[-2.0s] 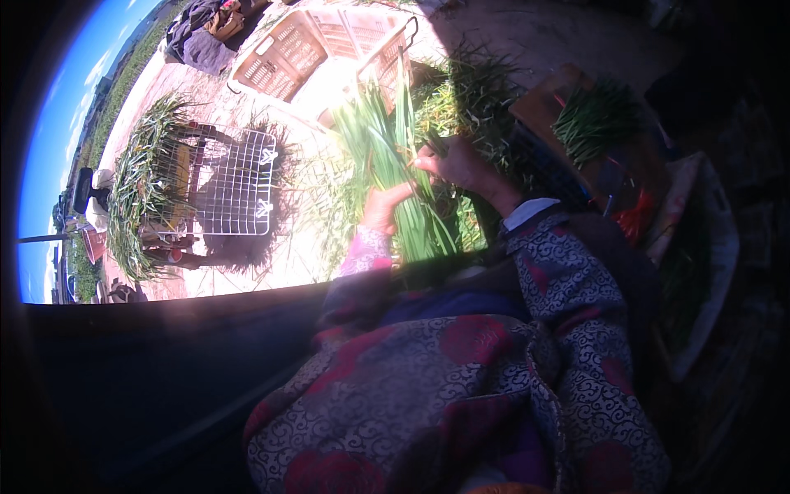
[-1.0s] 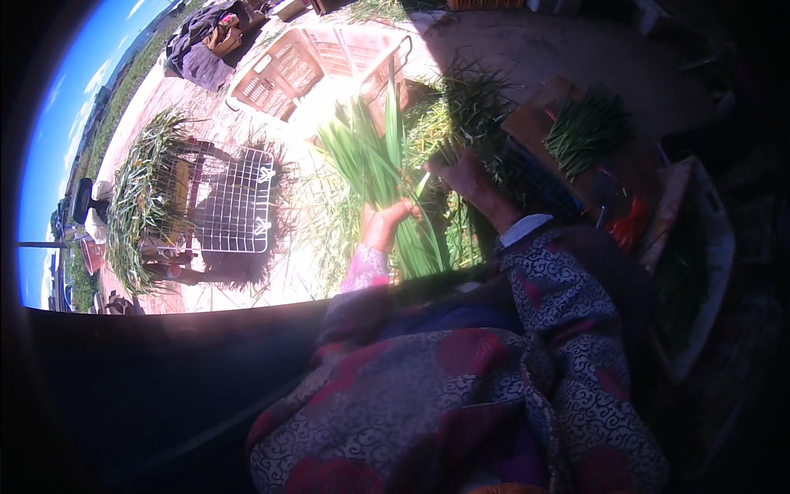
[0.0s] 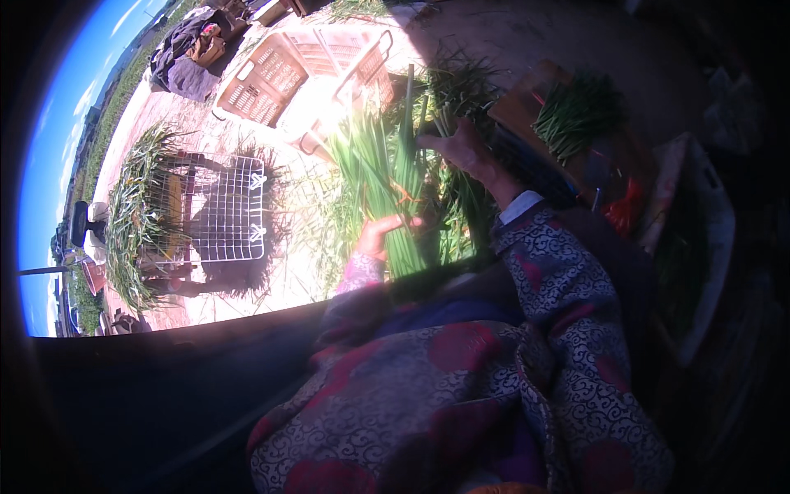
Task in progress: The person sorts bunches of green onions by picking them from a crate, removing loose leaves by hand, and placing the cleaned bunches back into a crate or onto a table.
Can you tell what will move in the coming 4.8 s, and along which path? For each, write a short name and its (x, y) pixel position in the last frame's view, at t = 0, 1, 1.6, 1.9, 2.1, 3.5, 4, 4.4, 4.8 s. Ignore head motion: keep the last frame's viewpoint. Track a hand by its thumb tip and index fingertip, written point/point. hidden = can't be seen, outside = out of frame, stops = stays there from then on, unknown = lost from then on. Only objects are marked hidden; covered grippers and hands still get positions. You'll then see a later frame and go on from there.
large bunch of green onions: (385, 200) (368, 194) (378, 197) (323, 216) (369, 180) (371, 192) (380, 191) (388, 202) (381, 196)
small bunch of green onions: (462, 183) (474, 166) (473, 165) (467, 159) (466, 170) (489, 165) (453, 206) (470, 164) (478, 156)
left hand: (397, 216)/(409, 206) (393, 212)/(386, 191) (402, 222)/(393, 193) (351, 215)/(357, 203) (392, 195)/(399, 181) (395, 200)/(400, 195) (397, 206)/(404, 192) (402, 229)/(413, 217) (395, 224)/(400, 210)
right hand: (423, 140)/(431, 135) (457, 109)/(466, 117) (443, 117)/(453, 119) (464, 112)/(477, 109) (432, 148)/(441, 147) (466, 123)/(475, 118) (402, 164)/(413, 169) (453, 107)/(455, 105) (461, 93)/(466, 95)

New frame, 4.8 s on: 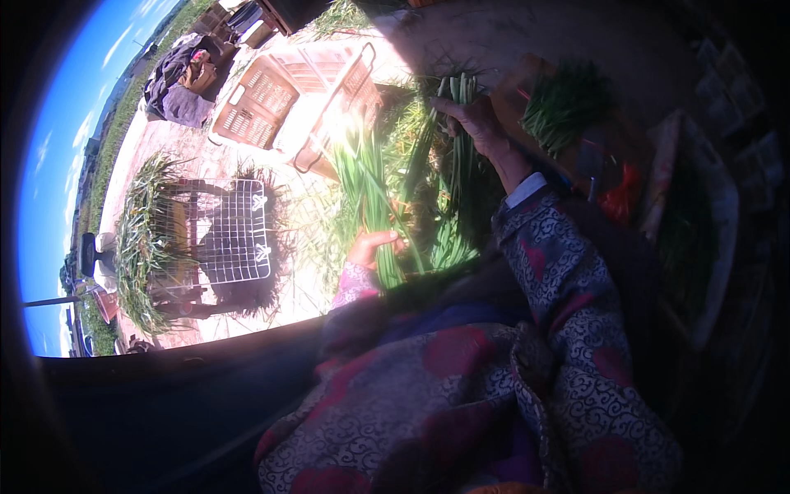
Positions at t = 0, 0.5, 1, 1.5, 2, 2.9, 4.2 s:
large bunch of green onions: (374, 210) (366, 197) (366, 194) (367, 196) (359, 202) (381, 204) (379, 209)
small bunch of green onions: (462, 161) (455, 190) (457, 192) (451, 204) (448, 201) (457, 185) (459, 191)
left hand: (390, 236)/(394, 222) (389, 209)/(386, 196) (390, 209)/(393, 198) (392, 205)/(388, 192) (394, 212)/(388, 196) (385, 224)/(397, 213) (392, 229)/(391, 217)
right hand: (437, 100)/(444, 102) (414, 144)/(426, 127) (414, 153)/(419, 153) (402, 176)/(414, 178) (401, 168)/(405, 159) (408, 140)/(419, 145) (421, 161)/(435, 162)

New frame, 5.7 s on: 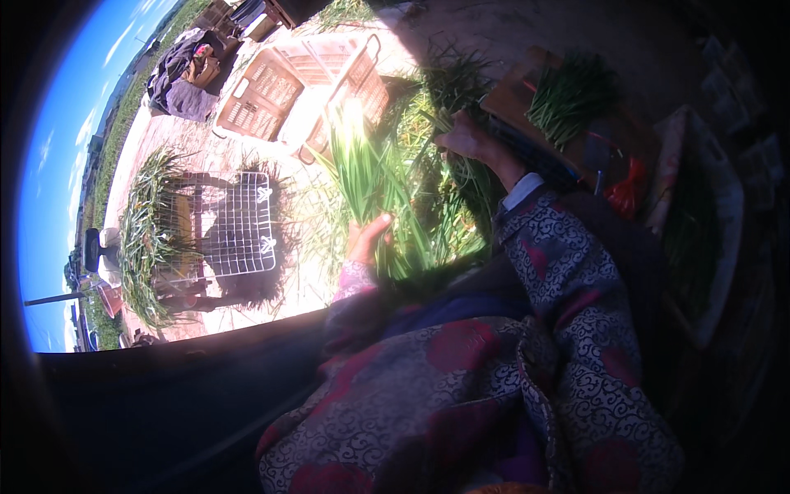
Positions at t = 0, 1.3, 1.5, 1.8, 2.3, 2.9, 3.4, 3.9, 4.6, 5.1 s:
large bunch of green onions: (368, 198) (366, 201) (360, 200) (372, 200) (360, 194) (371, 200) (356, 198) (362, 202) (385, 181) (366, 185)
small bunch of green onions: (469, 177) (452, 190) (475, 170) (458, 191) (497, 167) (469, 177) (474, 174) (463, 187) (461, 194) (473, 182)
left hand: (386, 216)/(386, 210) (390, 224)/(392, 219) (383, 223)/(385, 221) (393, 221)/(397, 221) (369, 225)/(375, 214) (382, 223)/(387, 210) (362, 224)/(377, 225) (371, 225)/(378, 217) (402, 197)/(392, 176) (382, 199)/(370, 184)
right hand: (431, 138)/(437, 136) (411, 154)/(418, 150) (446, 129)/(455, 127) (413, 149)/(419, 141) (459, 129)/(464, 127) (421, 143)/(429, 147) (441, 133)/(447, 117) (419, 146)/(426, 143) (416, 173)/(417, 166) (439, 160)/(436, 148)

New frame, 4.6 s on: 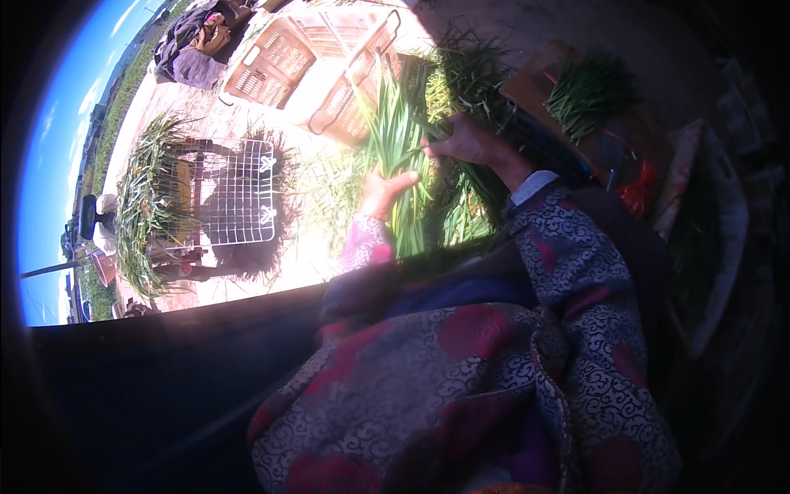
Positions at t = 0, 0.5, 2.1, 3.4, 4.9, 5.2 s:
large bunch of green onions: (395, 158) (375, 160) (389, 164) (382, 161) (366, 159) (362, 170)
small bunch of green onions: (472, 177) (486, 166) (463, 185) (459, 186) (467, 179) (499, 167)
left hand: (411, 175)/(401, 154) (390, 176)/(378, 160) (406, 181)/(395, 163) (406, 178)/(393, 158) (392, 176)/(373, 158) (383, 183)/(374, 170)
right hand: (427, 152)/(429, 145) (453, 140)/(450, 128) (424, 157)/(430, 159) (422, 156)/(422, 144) (419, 146)/(431, 145) (468, 120)/(473, 116)

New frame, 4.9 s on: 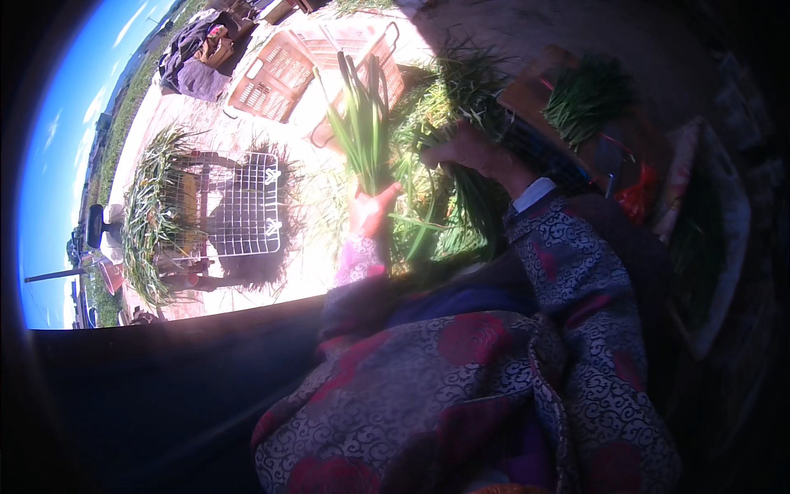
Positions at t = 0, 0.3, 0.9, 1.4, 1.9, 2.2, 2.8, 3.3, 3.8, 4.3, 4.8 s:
large bunch of green onions: (372, 168) (368, 178) (371, 193) (384, 178) (405, 181) (379, 180) (392, 184) (398, 182) (392, 177) (384, 178) (390, 180)
small bunch of green onions: (470, 188) (502, 176) (476, 202) (447, 201) (470, 184) (480, 182) (485, 180) (481, 165) (484, 177) (499, 163) (493, 167)
left hand: (397, 185)/(378, 167) (389, 191)/(380, 179) (378, 208)/(390, 209) (396, 195)/(397, 183) (414, 204)/(413, 186) (403, 197)/(401, 189) (404, 205)/(409, 199) (398, 193)/(411, 195) (403, 194)/(402, 189) (391, 192)/(394, 191) (389, 194)/(393, 189)
right hand: (423, 156)/(435, 155) (472, 130)/(477, 125) (442, 165)/(443, 165) (413, 167)/(418, 161) (430, 137)/(433, 131) (445, 139)/(450, 131) (447, 141)/(461, 127) (446, 117)/(450, 109) (450, 128)/(457, 125) (478, 113)/(495, 91) (476, 112)/(484, 110)

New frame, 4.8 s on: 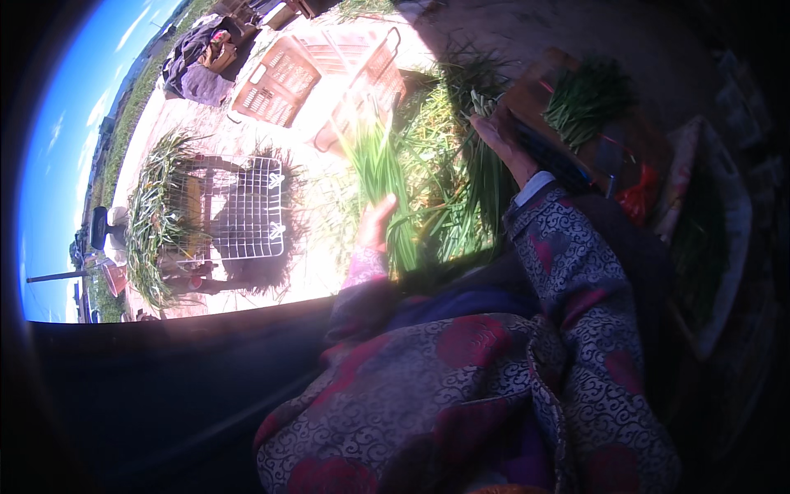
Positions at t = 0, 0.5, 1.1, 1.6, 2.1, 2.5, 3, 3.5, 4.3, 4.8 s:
small bunch of green onions: (486, 170) (456, 193) (470, 177) (498, 167) (478, 183) (476, 180) (479, 182) (473, 189) (476, 177) (479, 185)
left hand: (384, 201)/(389, 197) (404, 205)/(404, 193) (405, 203)/(402, 194) (400, 199)/(404, 199) (391, 206)/(396, 209) (388, 210)/(393, 216) (391, 209)/(398, 213) (411, 194)/(409, 186) (409, 197)/(414, 187) (402, 194)/(403, 194)
right hand: (468, 117)/(476, 114) (419, 148)/(423, 141) (434, 132)/(452, 110) (476, 117)/(483, 104) (437, 142)/(438, 133) (437, 139)/(441, 134) (436, 137)/(442, 130) (428, 158)/(429, 154) (450, 130)/(454, 125) (443, 138)/(450, 133)

